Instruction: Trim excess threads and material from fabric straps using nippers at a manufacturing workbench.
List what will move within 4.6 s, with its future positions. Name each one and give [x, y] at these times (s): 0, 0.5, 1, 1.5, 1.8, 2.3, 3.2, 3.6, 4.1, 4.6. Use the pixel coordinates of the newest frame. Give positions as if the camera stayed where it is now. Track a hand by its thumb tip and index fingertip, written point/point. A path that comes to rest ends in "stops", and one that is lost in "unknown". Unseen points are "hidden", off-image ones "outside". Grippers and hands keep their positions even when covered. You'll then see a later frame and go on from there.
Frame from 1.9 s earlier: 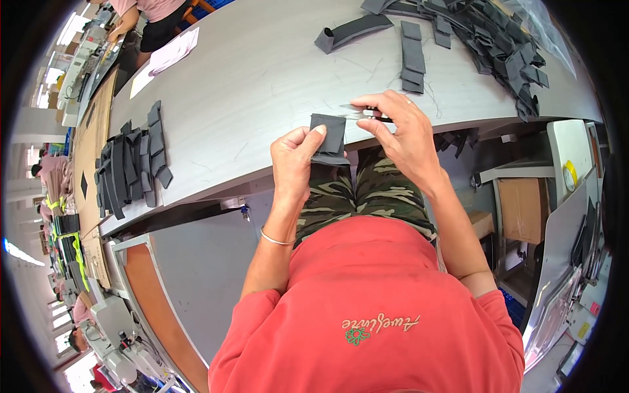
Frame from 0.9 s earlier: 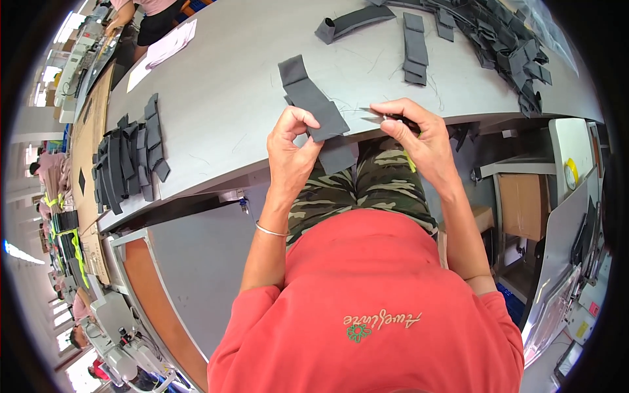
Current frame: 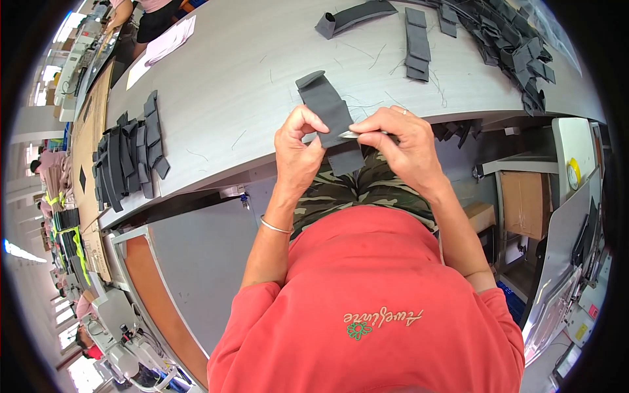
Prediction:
metal thread nippers with yellow cord: [362, 135] [373, 132] [379, 125] [370, 149] [368, 144] [371, 113] [367, 114] [355, 117] [385, 99] [364, 119]
dark gray fabric strap: [330, 120] [327, 119] [327, 120] [326, 115] [330, 112] [336, 117] [343, 117] [336, 105] [351, 115] [344, 111]
left hand: [322, 134]/[321, 131] [316, 135]/[316, 132] [320, 134]/[317, 132] [321, 120]/[304, 112] [324, 121]/[329, 110] [340, 131]/[336, 116] [348, 133]/[347, 118] [345, 126]/[343, 118] [358, 132]/[356, 121] [351, 133]/[350, 118]
right hand: [362, 139]/[358, 130] [373, 136]/[372, 126] [375, 133]/[373, 123] [360, 157]/[352, 146] [361, 151]/[351, 142] [368, 119]/[366, 104] [364, 119]/[363, 107] [356, 122]/[347, 107] [381, 103]/[374, 80] [364, 124]/[354, 110]

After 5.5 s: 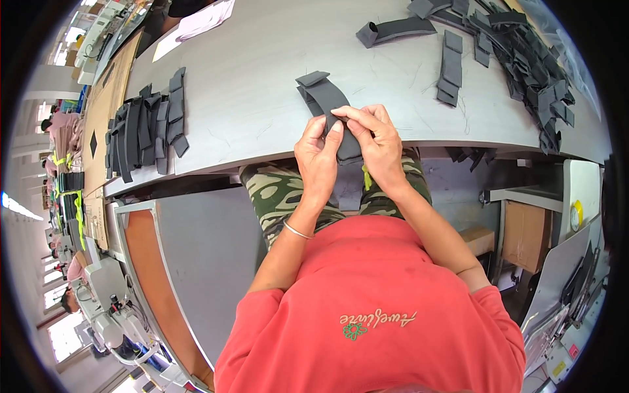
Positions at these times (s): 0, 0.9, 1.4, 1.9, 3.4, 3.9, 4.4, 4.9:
metal thread nippers with yellow cord: [350, 119] [365, 101] [354, 110] [363, 115] [395, 103] [422, 116] [403, 128] [400, 127]
dark gray fabric strap: [333, 111] [344, 103] [336, 110] [345, 116] [362, 99] [376, 111] stops
left hand: [339, 125]/[339, 118] [340, 110]/[345, 100] [330, 117]/[338, 107] [341, 124]/[349, 114] [372, 88]/[357, 77] [385, 103]/[374, 89] [377, 107]/[370, 92] [383, 106]/[371, 93]
right hand: [351, 123]/[339, 111] [360, 105]/[354, 90] [352, 113]/[346, 99] [361, 117]/[355, 105] [379, 117]/[376, 95] [414, 120]/[415, 105] [408, 131]/[409, 127] [407, 130]/[408, 127]

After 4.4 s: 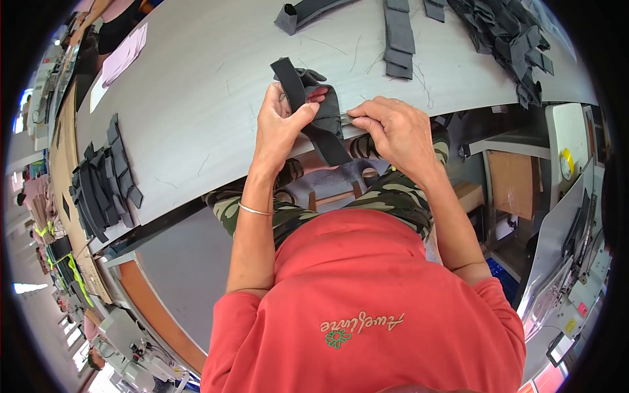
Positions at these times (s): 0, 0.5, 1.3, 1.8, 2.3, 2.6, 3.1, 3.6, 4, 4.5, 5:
metal thread nippers with yellow cord: [352, 118] [348, 117] hidden hidden hidden hidden [349, 132] [350, 102] [342, 104] [386, 68] [376, 121]
dark gray fabric strap: [313, 110] [317, 109] [322, 109] [329, 103] [330, 104] [330, 112] [311, 120] [102, 177] [103, 169] [106, 188] [106, 188]
dark gray fabric strap: [398, 36] [398, 36] [398, 36] [398, 36] [398, 36] [398, 36] [398, 36] [398, 36] [398, 36] [393, 26] [351, 52]
dark gray fabric strap: [434, 6] [434, 6] [434, 6] [434, 6] [434, 6] [434, 6] [434, 6] [434, 6] [434, 6] [434, 6] [407, 14]
left hand: [315, 102]/[305, 85] [321, 99]/[306, 86] [312, 104]/[305, 84] [310, 106]/[302, 88] [309, 106]/[301, 85] [310, 107]/[300, 88] [302, 104]/[296, 84] [157, 130]/[128, 119] [128, 155]/[105, 163] [229, 122]/[226, 102] [338, 56]/[347, 52]
right hand: [358, 121]/[358, 114] [357, 118]/[358, 114] [340, 120]/[342, 117] [330, 121]/[331, 116] [328, 120]/[330, 116] [331, 119]/[330, 116] [337, 137]/[342, 127] [342, 106]/[346, 105] [351, 102]/[337, 93] [388, 76]/[392, 49] [359, 121]/[355, 94]

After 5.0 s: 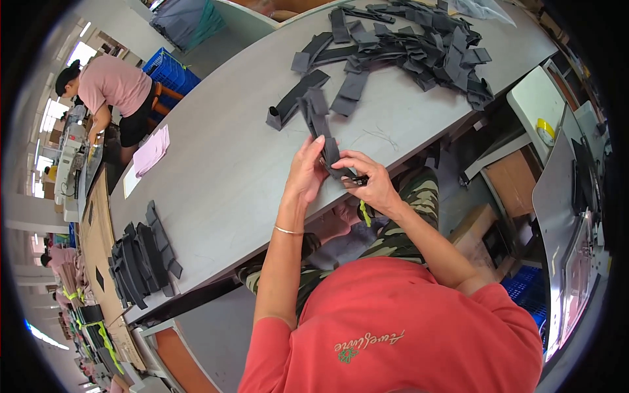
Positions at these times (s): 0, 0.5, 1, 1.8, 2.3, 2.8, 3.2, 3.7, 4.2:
metal thread nippers with yellow cord: [358, 180] [343, 134] [317, 138] [313, 170] [329, 156] [310, 171] [305, 163] [304, 169] [308, 173]
dark gray fabric strap: [323, 133] [302, 173] [303, 174] [302, 192] [304, 193] [301, 198] [307, 201] [302, 200] [302, 203]
dark gray fabric strap: [351, 88] [331, 106] stops
left hand: [316, 138]/[324, 132] [300, 164]/[307, 155] [296, 165]/[310, 156] [304, 182]/[296, 172] [293, 194]/[289, 172] [285, 193]/[280, 175] [292, 193]/[287, 176] [287, 192]/[282, 175] [291, 194]/[286, 183]
right hand: [345, 184]/[336, 164] [340, 144]/[337, 127] [318, 140]/[315, 135] [300, 182]/[294, 164] [316, 162]/[312, 146] [314, 174]/[305, 166] [312, 166]/[304, 159] [309, 173]/[301, 164] [308, 171]/[299, 165]

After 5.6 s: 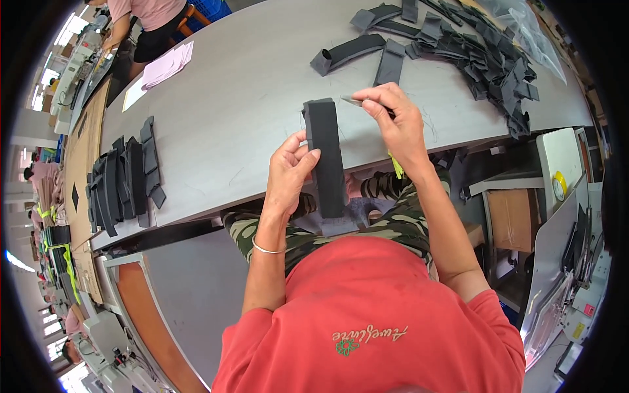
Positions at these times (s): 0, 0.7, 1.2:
metal thread nippers with yellow cord: [368, 104] [366, 149] [355, 150]
dark gray fabric strap: [325, 157] [308, 142] [313, 145]
left hand: [320, 152]/[317, 130] [298, 144]/[286, 120] [303, 146]/[290, 120]
right hand: [363, 107]/[358, 99] [366, 151]/[356, 140] [360, 150]/[352, 144]

